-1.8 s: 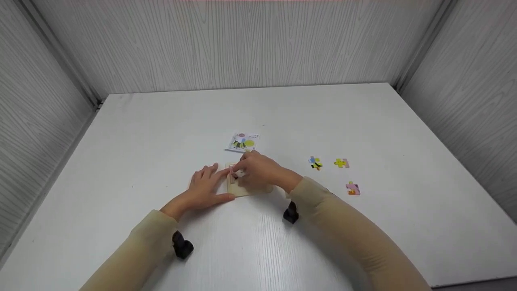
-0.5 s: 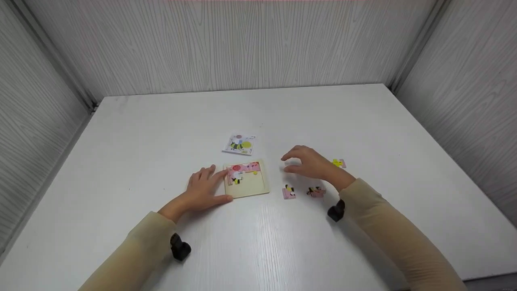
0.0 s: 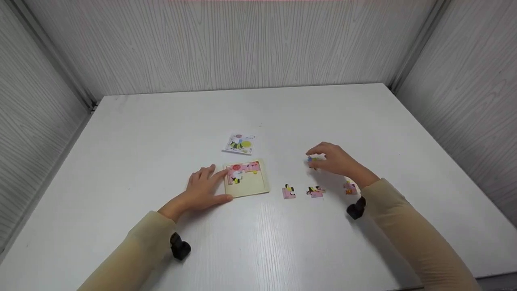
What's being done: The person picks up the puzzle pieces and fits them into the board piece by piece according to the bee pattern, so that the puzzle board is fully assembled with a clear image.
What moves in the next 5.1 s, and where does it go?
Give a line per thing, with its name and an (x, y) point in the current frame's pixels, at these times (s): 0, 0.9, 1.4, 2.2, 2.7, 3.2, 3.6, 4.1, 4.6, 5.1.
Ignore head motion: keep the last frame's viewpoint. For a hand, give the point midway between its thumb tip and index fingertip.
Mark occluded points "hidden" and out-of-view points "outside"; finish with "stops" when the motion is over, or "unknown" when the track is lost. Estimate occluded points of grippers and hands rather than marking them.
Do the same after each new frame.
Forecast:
puzzle piece with blue wing and bee stripes: (312, 163) (312, 164) (310, 164) (285, 169) (266, 171) (251, 172) (245, 176) stops
right hand: (304, 156) (312, 161) (310, 161) (285, 164) (267, 167) (252, 170) (248, 173) (246, 174) stops

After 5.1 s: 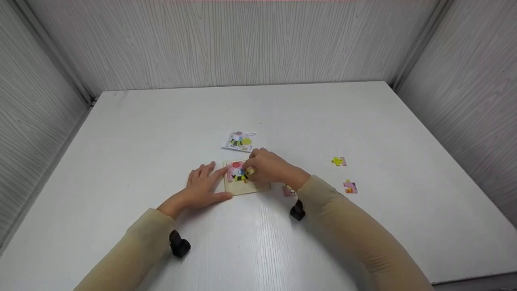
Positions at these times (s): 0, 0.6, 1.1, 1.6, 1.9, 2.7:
right hand: (243, 171) (243, 171) (246, 169) (261, 164) (272, 163) (314, 154)

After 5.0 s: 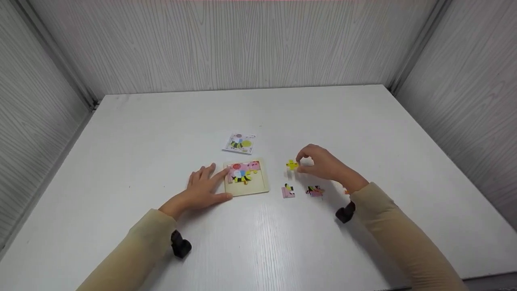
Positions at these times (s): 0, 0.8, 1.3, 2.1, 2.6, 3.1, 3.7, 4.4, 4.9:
puzzle piece with yellow bee face: (293, 165) (264, 170) (253, 175) stops
right hand: (293, 162) (264, 168) (256, 172) (254, 172) (252, 173) (251, 172) (252, 177) (269, 177) (284, 185)

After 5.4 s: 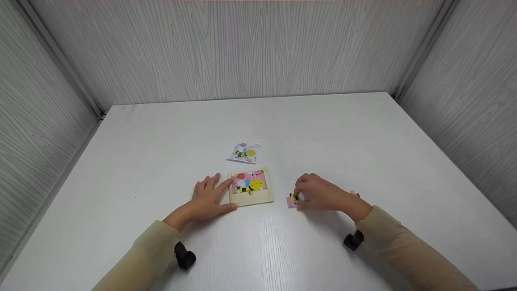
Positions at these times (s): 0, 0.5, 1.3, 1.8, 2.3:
pink corner puzzle piece with bee tail: (292, 201) (292, 201) (261, 198) (246, 196) (239, 196)
right hand: (293, 201) (292, 199) (263, 196) (246, 194) (241, 194)

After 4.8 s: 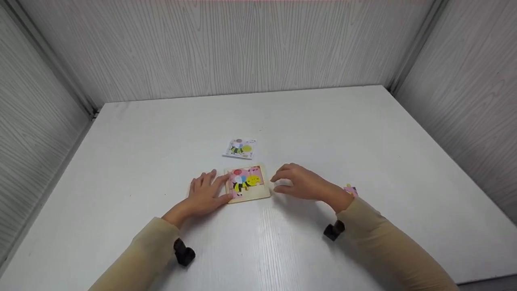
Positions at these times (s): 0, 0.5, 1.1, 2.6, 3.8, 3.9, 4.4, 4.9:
pink edge puzzle piece with bee legs: (317, 194) (317, 194) (316, 195) (288, 190) (247, 191) stops
right hand: (271, 184) (304, 183) (315, 192) (288, 187) (248, 187) (248, 188) (246, 187) (243, 190)

